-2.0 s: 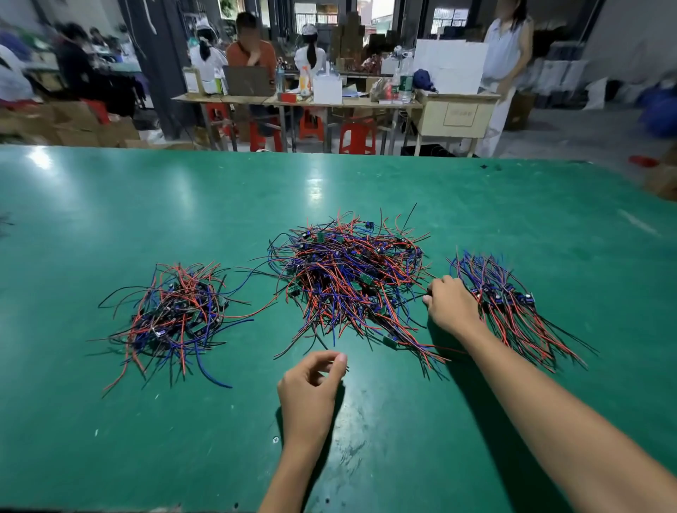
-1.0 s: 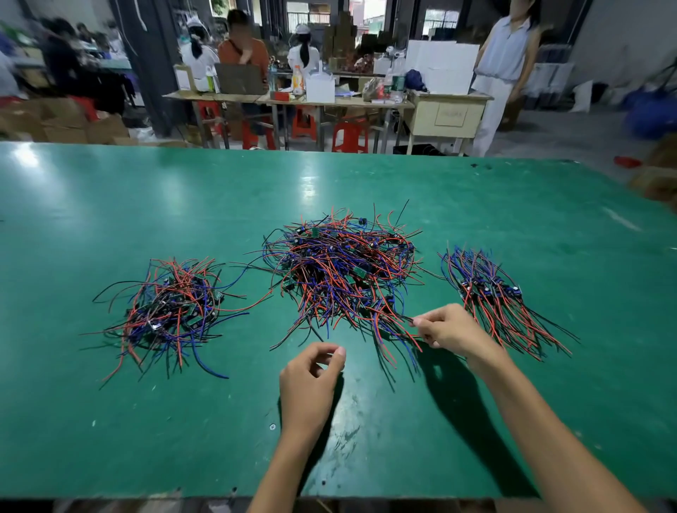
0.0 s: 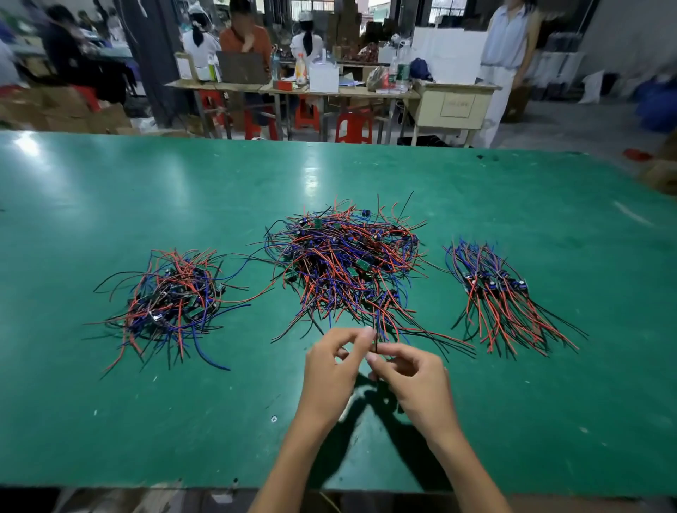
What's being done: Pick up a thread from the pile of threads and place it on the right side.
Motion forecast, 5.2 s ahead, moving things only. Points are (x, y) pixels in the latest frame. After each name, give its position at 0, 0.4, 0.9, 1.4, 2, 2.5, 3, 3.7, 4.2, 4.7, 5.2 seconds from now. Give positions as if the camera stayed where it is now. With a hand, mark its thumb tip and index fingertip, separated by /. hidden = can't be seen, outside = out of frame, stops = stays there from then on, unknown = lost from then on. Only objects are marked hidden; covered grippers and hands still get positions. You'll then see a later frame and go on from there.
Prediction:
small circuit module with red, blue and black wires: hidden (395, 297) (390, 297) (392, 295) (367, 324) (363, 330) (354, 325) (364, 362) (360, 362) (361, 368) (349, 359)
left hand: (369, 330)/(376, 342) (250, 287)/(239, 286) (352, 302)/(357, 294) (373, 299)/(381, 302) (340, 317)/(350, 306) (357, 344)/(362, 327) (351, 340)/(349, 327) (376, 345)/(383, 340) (369, 350)/(371, 348) (372, 351)/(378, 348) (367, 345)/(371, 351)
right hand: (369, 355)/(370, 349) (403, 291)/(394, 281) (403, 294)/(399, 289) (399, 290)/(382, 286) (370, 325)/(355, 332) (369, 324)/(362, 340) (379, 334)/(370, 359) (373, 333)/(362, 334) (374, 339)/(377, 346) (375, 341)/(369, 340) (378, 322)/(364, 324)

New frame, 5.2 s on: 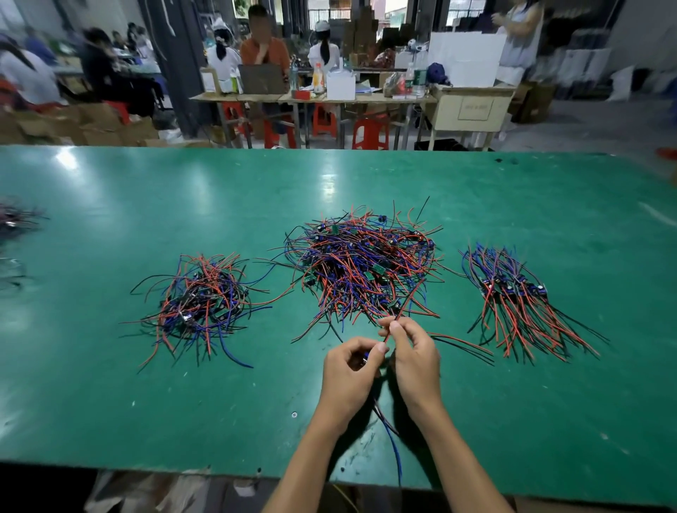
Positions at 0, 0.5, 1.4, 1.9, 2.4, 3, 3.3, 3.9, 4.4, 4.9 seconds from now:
small circuit module with red, blue and black wires: (365, 360) (365, 356) (352, 343) (398, 349) (392, 367) (386, 374) (388, 376) (387, 381) stops
left hand: (382, 346)/(387, 352) (385, 347)/(387, 354) (345, 328)/(347, 326) (387, 364)/(375, 343) (392, 362)/(396, 349) (386, 354)/(395, 355) (389, 357)/(396, 354) (391, 362)/(400, 361) (388, 360)/(398, 358) (392, 362)/(402, 364)
right hand: (394, 324)/(380, 325) (405, 293)/(393, 292) (371, 335)/(369, 348) (405, 333)/(392, 332) (391, 338)/(380, 337) (389, 341)/(378, 341) (389, 344)/(377, 344) (388, 345)/(371, 348) (389, 344)/(386, 349) (385, 346)/(371, 353)

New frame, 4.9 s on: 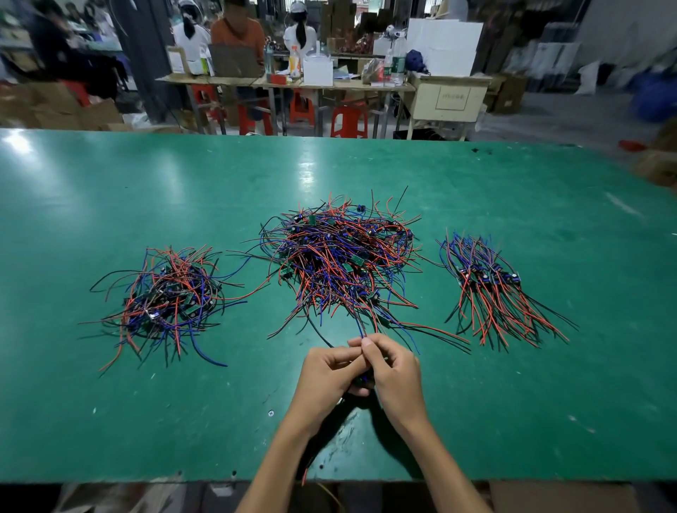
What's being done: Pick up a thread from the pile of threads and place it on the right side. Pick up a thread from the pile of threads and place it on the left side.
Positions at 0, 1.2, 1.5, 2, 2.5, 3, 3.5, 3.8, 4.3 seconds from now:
small circuit module with red, blue and black wires: (363, 379) (362, 377) (365, 381) (362, 373) (374, 356) (386, 347) (381, 345) (430, 279) hidden
left hand: (372, 355)/(382, 356) (369, 354)/(372, 365) (370, 359)/(373, 371) (366, 349)/(378, 358) (369, 361)/(373, 346) (338, 362)/(359, 351) (348, 352)/(339, 344) (332, 348)/(322, 337) (308, 340)/(309, 332)
right hand: (365, 340)/(351, 347) (383, 303)/(368, 311) (382, 306)/(371, 307) (368, 324)/(356, 332) (399, 316)/(385, 315) (416, 324)/(404, 321) (416, 316)/(402, 315) (455, 241)/(437, 243) (438, 252)/(444, 245)

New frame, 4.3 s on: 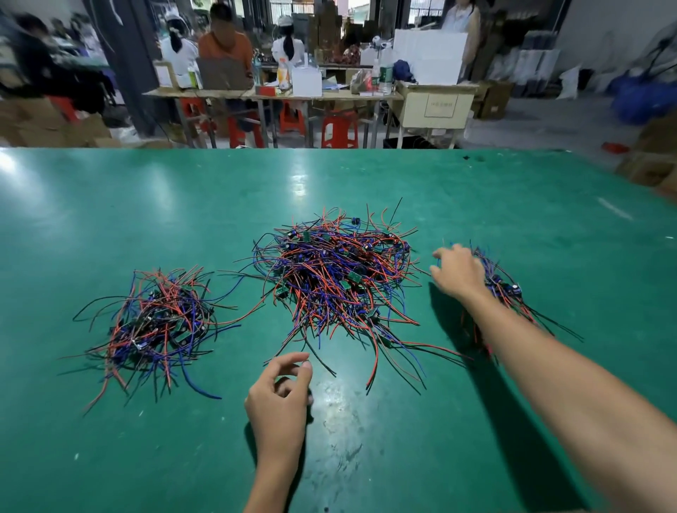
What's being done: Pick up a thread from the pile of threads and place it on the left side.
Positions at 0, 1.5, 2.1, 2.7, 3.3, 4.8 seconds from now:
small circuit module with red, blue and black wires: hidden (391, 342) (357, 347) (350, 357) (333, 356) (361, 354)
small circuit module with red, blue and black wires: hidden hidden hidden (401, 383) hidden (450, 345)
left hand: (306, 366)/(307, 359) (324, 335)/(331, 341) (349, 352)/(347, 355) (342, 356)/(342, 351) (319, 351)/(321, 348) (354, 368)/(348, 364)
right hand: (437, 266)/(442, 257) (384, 342)/(394, 324) (376, 356)/(368, 341) (361, 362)/(376, 336) (381, 386)/(374, 354) (385, 346)/(378, 352)

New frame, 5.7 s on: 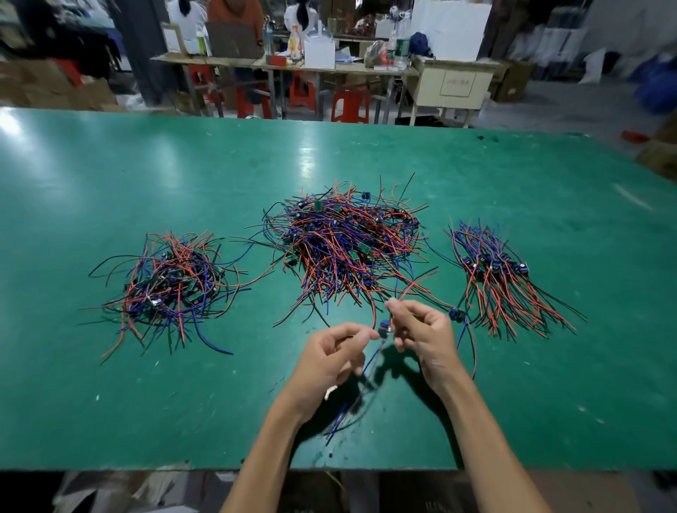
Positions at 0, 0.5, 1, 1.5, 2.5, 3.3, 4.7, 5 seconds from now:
small circuit module with red, blue and black wires: (384, 329) (359, 334) (346, 341) (343, 339) (305, 314) (311, 317) (368, 318) (365, 326)
left hand: (367, 329)/(377, 336) (364, 332)/(369, 324) (353, 326)/(353, 333) (358, 333)/(350, 343) (299, 305)/(307, 295) (310, 307)/(315, 307) (313, 309)/(293, 303) (332, 305)/(322, 291)
right hand: (388, 302)/(386, 311) (365, 309)/(360, 313) (355, 316)/(338, 319) (384, 297)/(364, 291) (339, 331)/(345, 320) (322, 346)/(325, 321) (378, 308)/(387, 291) (370, 312)/(374, 293)

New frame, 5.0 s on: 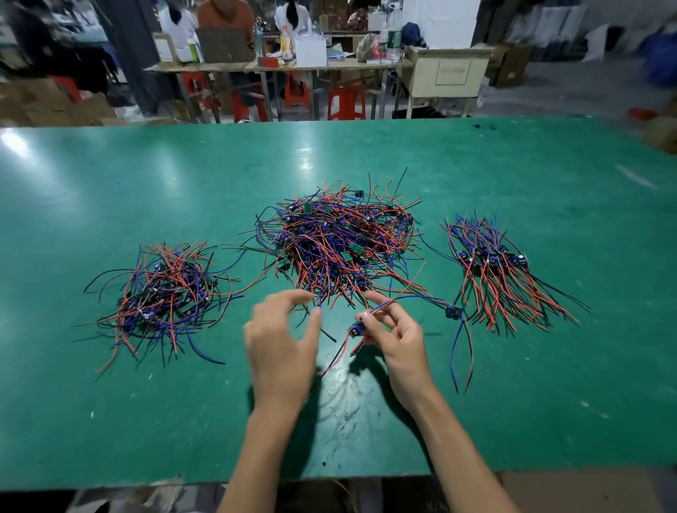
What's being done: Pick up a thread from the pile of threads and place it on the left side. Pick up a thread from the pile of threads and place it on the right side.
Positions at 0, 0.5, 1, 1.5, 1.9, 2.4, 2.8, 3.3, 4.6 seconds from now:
small circuit module with red, blue and black wires: (357, 329) (355, 330) (351, 346) (341, 348) (344, 352) (345, 359) (346, 358) (350, 364) (368, 328)
left hand: (319, 310)/(309, 296) (326, 342)/(316, 344) (357, 329)/(365, 339) (346, 330)/(350, 335) (349, 333)/(356, 337) (352, 337)/(363, 339) (351, 335)/(360, 343) (359, 347)/(361, 356) (345, 350)/(351, 325)
right hand: (361, 315)/(364, 295) (360, 317)/(365, 294) (366, 311)/(354, 311) (356, 314)/(356, 325) (359, 313)/(351, 317) (352, 321)/(339, 327) (351, 320)/(339, 327) (374, 307)/(359, 311) (389, 300)/(379, 294)

